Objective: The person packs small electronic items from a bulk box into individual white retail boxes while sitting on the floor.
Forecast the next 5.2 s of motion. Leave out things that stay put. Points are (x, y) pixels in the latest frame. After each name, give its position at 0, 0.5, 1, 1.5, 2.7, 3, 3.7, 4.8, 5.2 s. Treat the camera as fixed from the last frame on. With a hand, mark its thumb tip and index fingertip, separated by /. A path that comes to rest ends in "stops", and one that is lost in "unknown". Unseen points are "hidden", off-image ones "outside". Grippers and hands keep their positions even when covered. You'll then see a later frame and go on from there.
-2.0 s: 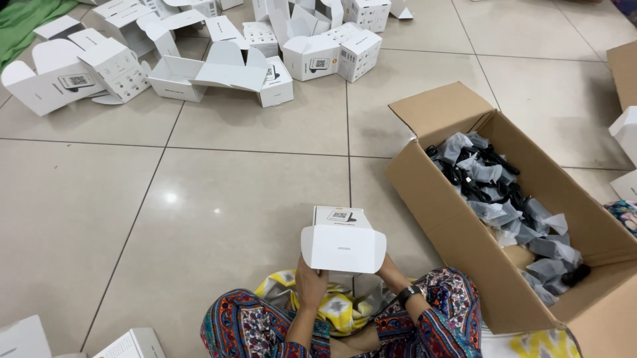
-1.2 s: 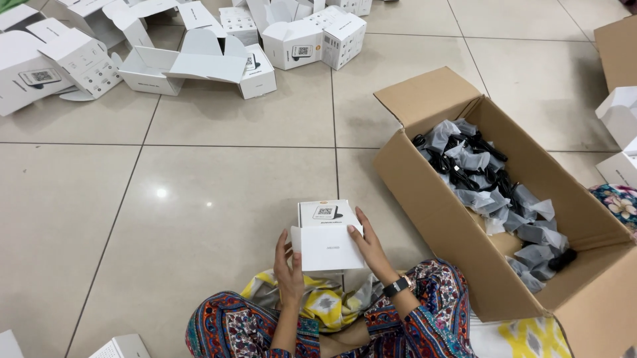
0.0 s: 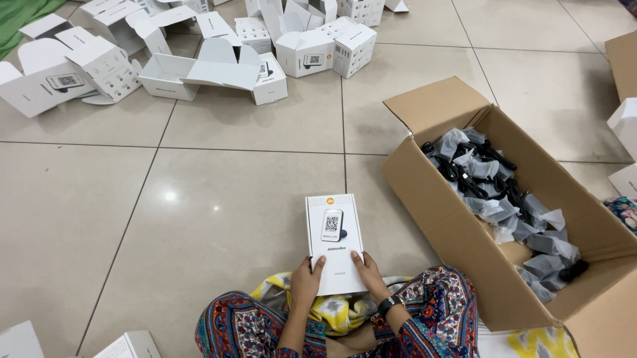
white retail box with QR code picture: (333, 232) (335, 230) (335, 232) (335, 232) outside outside stops
white retail box with QR code picture: hidden hidden hidden hidden (196, 228) (373, 225) (351, 228) (344, 238) (346, 235)
left hand: (324, 257)/(315, 261) (332, 267)/(311, 249) (328, 269)/(311, 253) (319, 254)/(311, 253) outside (506, 345)/(505, 337) (328, 268)/(324, 273) (335, 265)/(313, 253) (364, 293)/(341, 252)
right hand: (354, 252)/(351, 253) (346, 259)/(351, 251) (346, 262)/(355, 256) (367, 241)/(365, 245) unknown

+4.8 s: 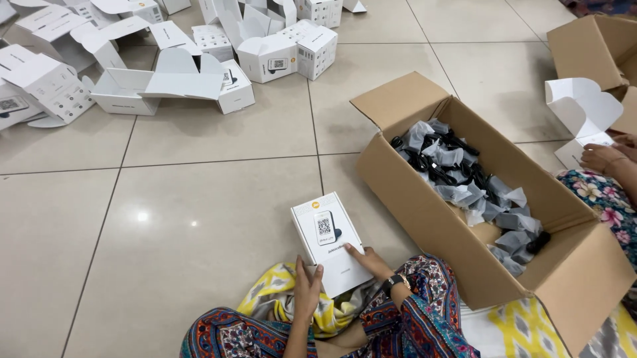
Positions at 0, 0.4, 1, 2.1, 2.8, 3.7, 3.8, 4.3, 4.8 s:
white retail box with QR code picture: (328, 237) (329, 234) (329, 229) (342, 244) (336, 245) (333, 248) stops
left hand: (322, 264)/(299, 255) (353, 288)/(326, 251) (320, 266)/(326, 248) (325, 179)/(317, 152) (319, 242)/(316, 221) (341, 245)/(319, 222) (341, 246)/(320, 223) (332, 251)/(322, 236) (327, 261)/(330, 264)
right hand: (346, 247)/(366, 249) (352, 250)/(347, 265) (369, 262)/(349, 261) (324, 286)/(329, 248) (324, 286)/(328, 249) (321, 289)/(332, 265) (322, 288)/(331, 265) (321, 289)/(333, 272) (323, 282)/(333, 284)

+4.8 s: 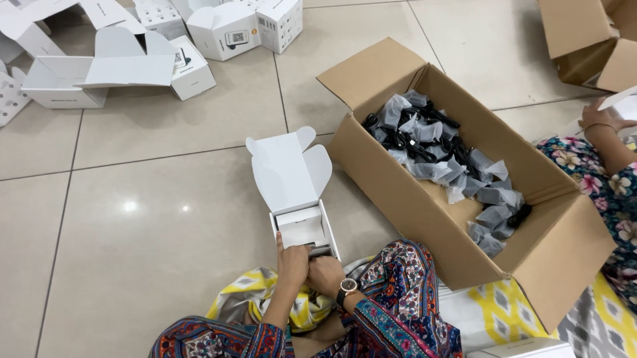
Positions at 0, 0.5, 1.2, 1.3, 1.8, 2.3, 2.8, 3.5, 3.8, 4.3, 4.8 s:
coiled black cable: hidden hidden hidden hidden hidden hidden hidden (454, 131) (312, 208) (293, 231) (300, 233)
left hand: (302, 254)/(306, 256) (308, 253)/(312, 244) (316, 247)/(305, 247) (316, 248)/(305, 251) (353, 235)/(348, 229) (427, 177)/(413, 179) (416, 177)/(418, 164) (452, 147)/(455, 129) (318, 225)/(320, 212) (292, 246)/(292, 239) (292, 247)/(294, 234)
right hand: (299, 275)/(310, 276) (302, 276)/(311, 270) (427, 217)/(442, 224) (428, 216)/(446, 227) (422, 213)/(440, 222) (418, 212)/(410, 217) (428, 217)/(413, 209) (424, 210)/(407, 202) (422, 212)/(412, 204) (355, 228)/(378, 199) (319, 245)/(329, 224)

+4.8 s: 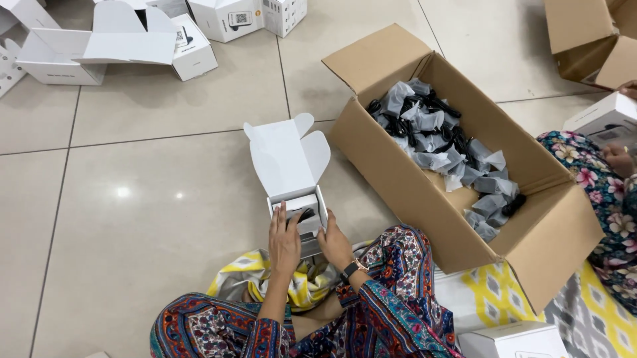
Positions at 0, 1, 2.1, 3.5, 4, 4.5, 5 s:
plastic-wrapped power adapter: hidden hidden hidden (302, 240) (308, 250) (307, 231) (304, 223)
left hand: (294, 229)/(296, 216) (384, 170)/(386, 161) (405, 119)/(399, 113) (299, 252)/(300, 240) (308, 261)/(300, 237) (317, 244)/(296, 222) (309, 244)/(300, 224)
right hand: (320, 228)/(330, 207) (394, 177)/(403, 181) (408, 180)/(410, 178) (301, 231)/(299, 220) (305, 240)/(305, 236) (324, 226)/(314, 205) (320, 227)/(311, 206)

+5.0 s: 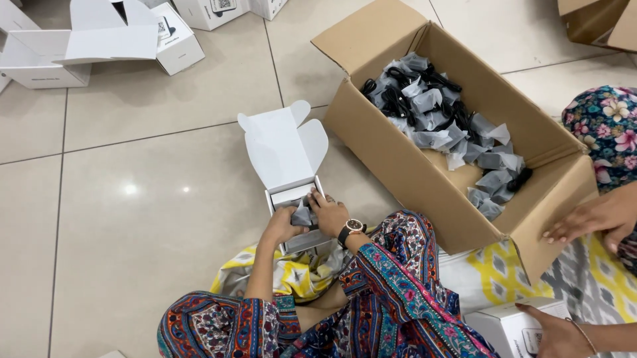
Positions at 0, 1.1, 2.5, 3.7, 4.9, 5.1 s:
white retail box with QR code picture: (298, 212) (297, 213) (297, 213) (298, 209) (301, 206) (293, 193)
left hand: (308, 234)/(298, 213) (292, 213)/(286, 197) (296, 209)/(288, 195) (283, 187)/(253, 173) (291, 228)/(279, 221) (290, 220)/(265, 204)
right hand: (319, 216)/(309, 194) (320, 217)/(308, 197) (302, 227)/(300, 200) (313, 218)/(306, 185) (327, 196)/(325, 191) (315, 187)/(318, 177)

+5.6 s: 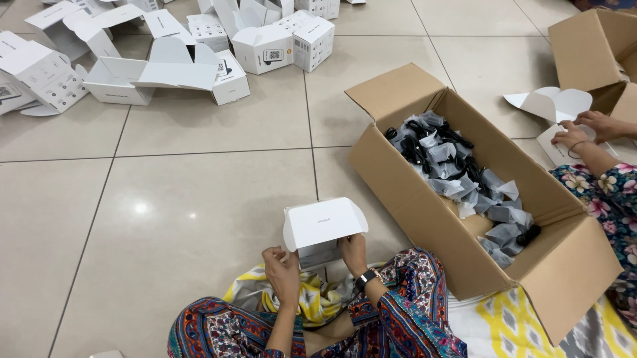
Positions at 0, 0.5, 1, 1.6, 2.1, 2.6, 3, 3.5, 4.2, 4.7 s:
left hand: (292, 250)/(285, 255) (301, 250)/(291, 243) (299, 255)/(292, 251) (287, 247)/(286, 248) (285, 235)/(282, 239) (285, 243)/(281, 243) (288, 239)/(285, 245) (289, 248)/(282, 230) (308, 248)/(290, 229) (303, 255)/(294, 258)
right hand: (342, 231)/(344, 233) (339, 241)/(337, 231) (342, 241)/(342, 236) (330, 253)/(331, 244) (331, 236)/(333, 238) (336, 239)/(338, 242) (334, 237)/(337, 248) (335, 251)/(333, 243) (316, 245)/(334, 216) (323, 249)/(334, 251)

